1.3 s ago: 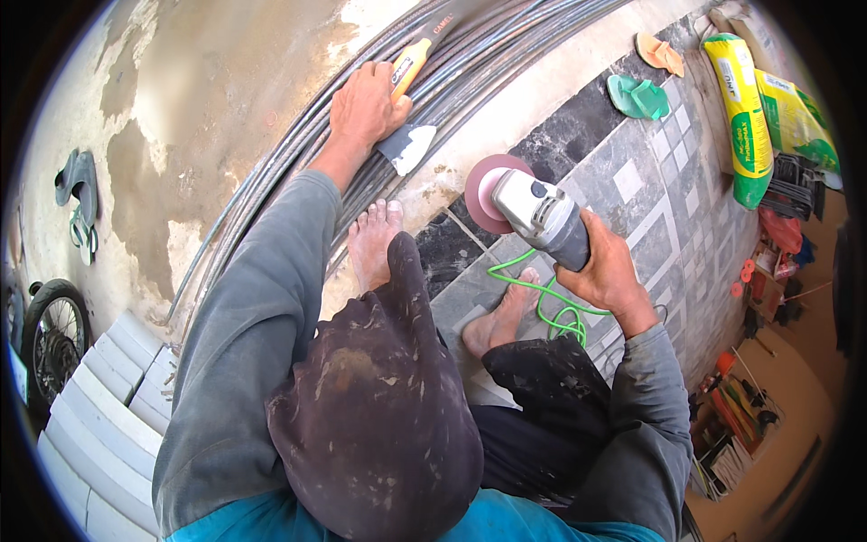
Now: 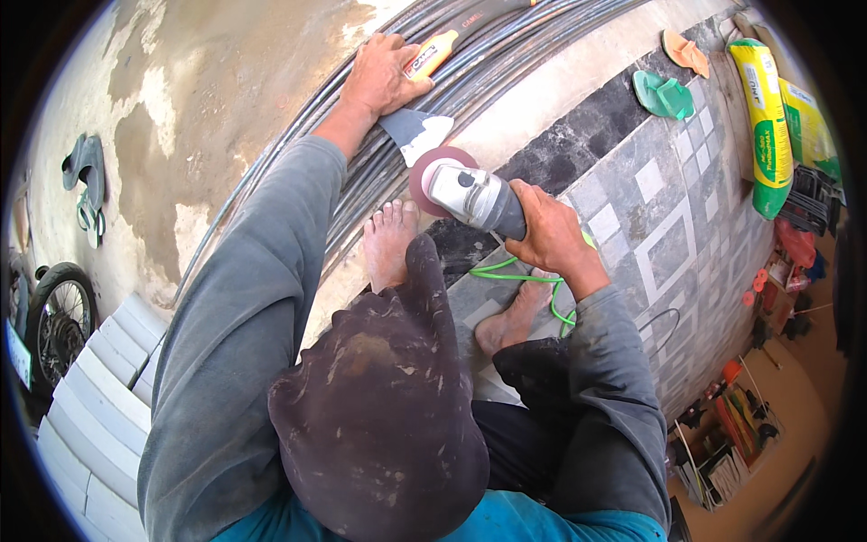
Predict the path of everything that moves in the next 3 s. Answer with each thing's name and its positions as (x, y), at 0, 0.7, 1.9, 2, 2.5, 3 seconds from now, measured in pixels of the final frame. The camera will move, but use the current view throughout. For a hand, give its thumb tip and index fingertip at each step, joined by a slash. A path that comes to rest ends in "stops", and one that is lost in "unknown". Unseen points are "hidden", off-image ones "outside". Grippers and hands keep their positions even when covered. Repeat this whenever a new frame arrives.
angle grinder with green cord: (471, 195) (475, 183) (481, 182) (501, 156) (519, 145) (500, 162)
right hand: (516, 234)/(515, 181) (521, 223)/(522, 173) (527, 221)/(527, 171) (533, 210)/(538, 160) (546, 200)/(553, 153) (534, 217)/(538, 166)

